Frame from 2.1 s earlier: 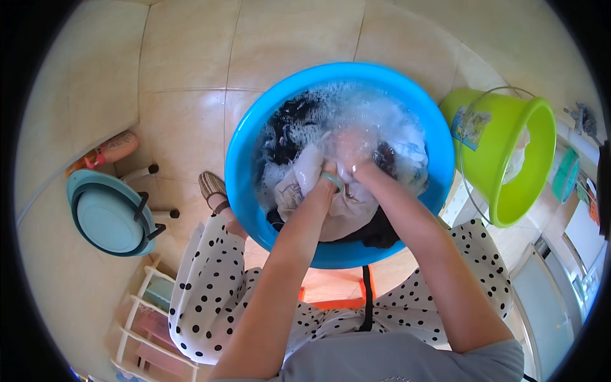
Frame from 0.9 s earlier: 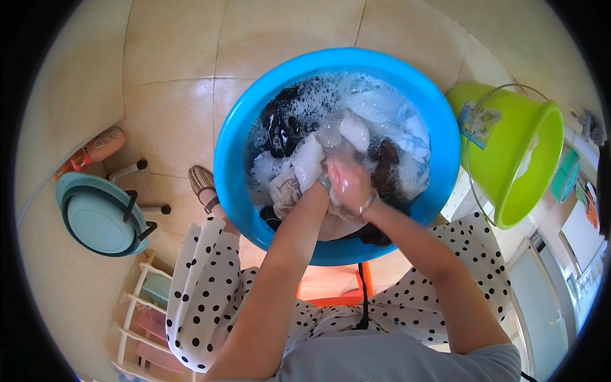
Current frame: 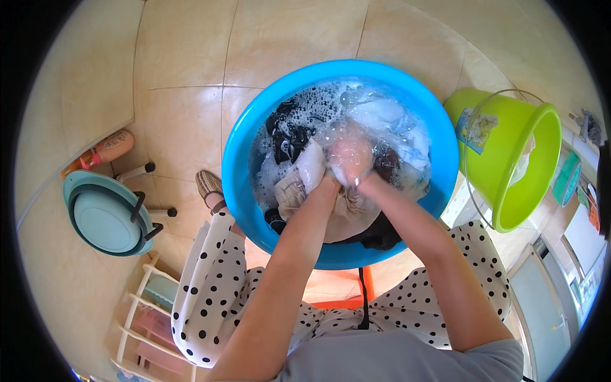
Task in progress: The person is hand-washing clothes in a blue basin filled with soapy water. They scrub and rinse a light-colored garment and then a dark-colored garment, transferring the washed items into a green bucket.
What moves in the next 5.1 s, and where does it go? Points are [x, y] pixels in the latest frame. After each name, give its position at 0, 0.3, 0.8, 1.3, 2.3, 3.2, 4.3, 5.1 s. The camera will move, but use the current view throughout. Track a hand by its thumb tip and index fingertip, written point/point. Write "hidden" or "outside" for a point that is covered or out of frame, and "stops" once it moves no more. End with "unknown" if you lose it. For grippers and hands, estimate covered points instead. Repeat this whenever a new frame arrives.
light gray drawstring garment: [325, 189] [329, 192] [322, 176] [343, 249] [350, 255] [373, 278] [375, 281] [376, 287]
left hand: [337, 138]/[348, 135] [339, 140]/[350, 140] [351, 146]/[359, 146] [372, 232]/[390, 226] [370, 262]/[371, 221] [339, 241]/[355, 223] [375, 280]/[406, 233] [319, 266]/[357, 242]
right hand: [335, 147]/[338, 142] [339, 144]/[343, 145] [354, 199]/[357, 196] [420, 214]/[409, 204] [430, 253]/[426, 243] [486, 254]/[487, 251] [438, 270]/[435, 247] [484, 250]/[486, 246]

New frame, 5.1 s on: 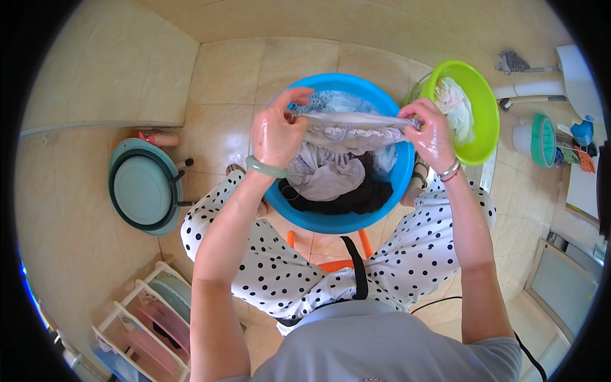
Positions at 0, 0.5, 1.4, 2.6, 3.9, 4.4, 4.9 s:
light gray drawstring garment: [336, 151] [339, 148] [323, 155] [341, 148] [376, 82] [367, 106] [353, 174]
left hand: [297, 121]/[308, 94] [315, 134]/[316, 112] [298, 170]/[282, 159] [329, 151]/[325, 148] unknown
right hand: [407, 125]/[402, 117] [407, 116]/[403, 108] [368, 131]/[361, 127] [366, 153]/[367, 149] [349, 124]/[345, 110] [458, 87]/[440, 71] [376, 211]/[371, 197]

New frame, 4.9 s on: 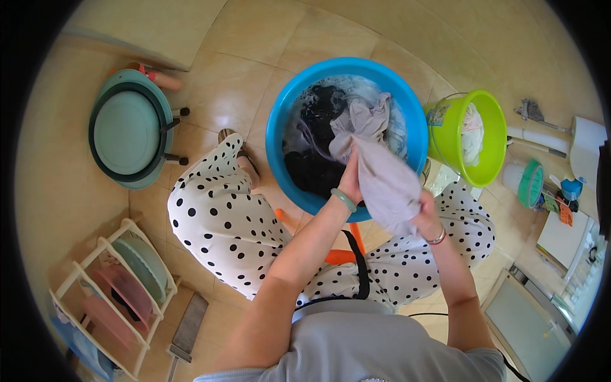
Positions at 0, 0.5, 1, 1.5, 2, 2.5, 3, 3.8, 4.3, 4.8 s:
light gray drawstring garment: [379, 167] [415, 159] [403, 153] [373, 147] [365, 144] [371, 141] [369, 139] [368, 139] [371, 140] [373, 140]
left hand: [353, 143]/[378, 143] [403, 154]/[403, 135] [393, 197]/[414, 198] [362, 181]/[373, 179] [379, 157]/[375, 151] [380, 159]/[377, 150] [384, 159]/[385, 154] [378, 150]/[388, 148] [379, 156]/[387, 157] [387, 165]/[395, 168]
right hand: [403, 211]/[398, 195] [466, 178]/[457, 164] [428, 136]/[412, 130] [411, 127]/[395, 123] [395, 161]/[389, 144] [395, 144]/[394, 141] [395, 155]/[392, 144] [411, 154]/[406, 152] [414, 151]/[403, 147] [408, 145]/[399, 137]

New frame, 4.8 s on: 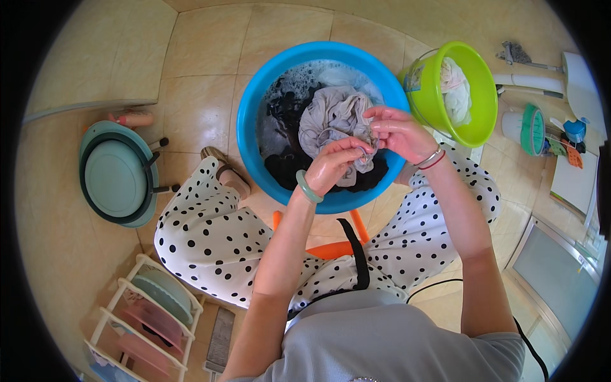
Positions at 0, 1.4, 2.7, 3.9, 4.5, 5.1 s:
light gray drawstring garment: [338, 126] [349, 129] stops
left hand: [360, 150]/[369, 150] [355, 158]/[356, 148] [342, 143]/[340, 138] [351, 139]/[348, 126] [350, 139]/[349, 140] [351, 132]/[358, 136]
right hand: [377, 122]/[366, 116] [399, 98]/[391, 84] [366, 149]/[364, 149] [366, 141]/[363, 129] stops

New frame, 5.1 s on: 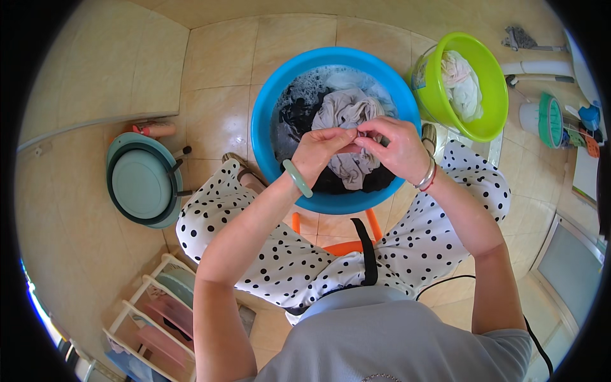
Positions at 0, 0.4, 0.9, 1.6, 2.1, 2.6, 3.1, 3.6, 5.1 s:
left hand: [351, 132]/[359, 135] [351, 130]/[357, 134] [352, 130]/[357, 134] [345, 130]/[348, 131] [359, 136]/[367, 132] [360, 141]/[371, 135] [357, 137]/[359, 118] [355, 133]/[358, 123] [322, 122]/[309, 124]
right hand: [361, 141]/[365, 130] [364, 136]/[365, 131] [370, 136]/[362, 129] [367, 144]/[366, 140] [367, 119]/[368, 116] [365, 118]/[366, 112] [366, 136]/[371, 126] [368, 137]/[373, 132] [394, 108]/[379, 103]

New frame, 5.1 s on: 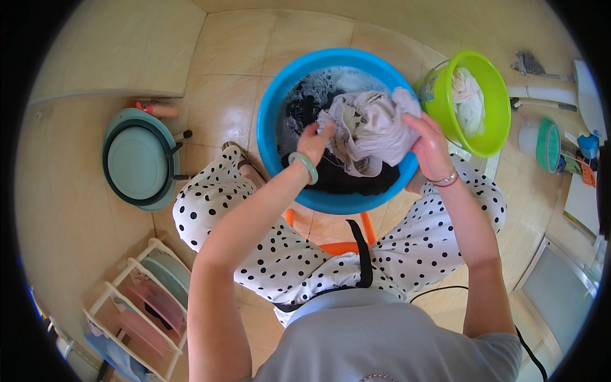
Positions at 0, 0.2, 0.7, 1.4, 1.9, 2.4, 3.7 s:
light gray drawstring garment: [370, 129] [378, 127] [352, 128] [346, 140] [349, 147] [472, 78] [405, 131]
left hand: [333, 121]/[319, 121] [362, 133]/[345, 132] [326, 135]/[335, 134] [337, 166]/[338, 166] [331, 139]/[345, 143] unknown
right hand: [409, 115]/[395, 108] [427, 118]/[401, 108] [382, 127]/[385, 139] [369, 116]/[369, 99] [394, 113]/[392, 101] [366, 115]/[372, 95] [462, 102]/[455, 86]

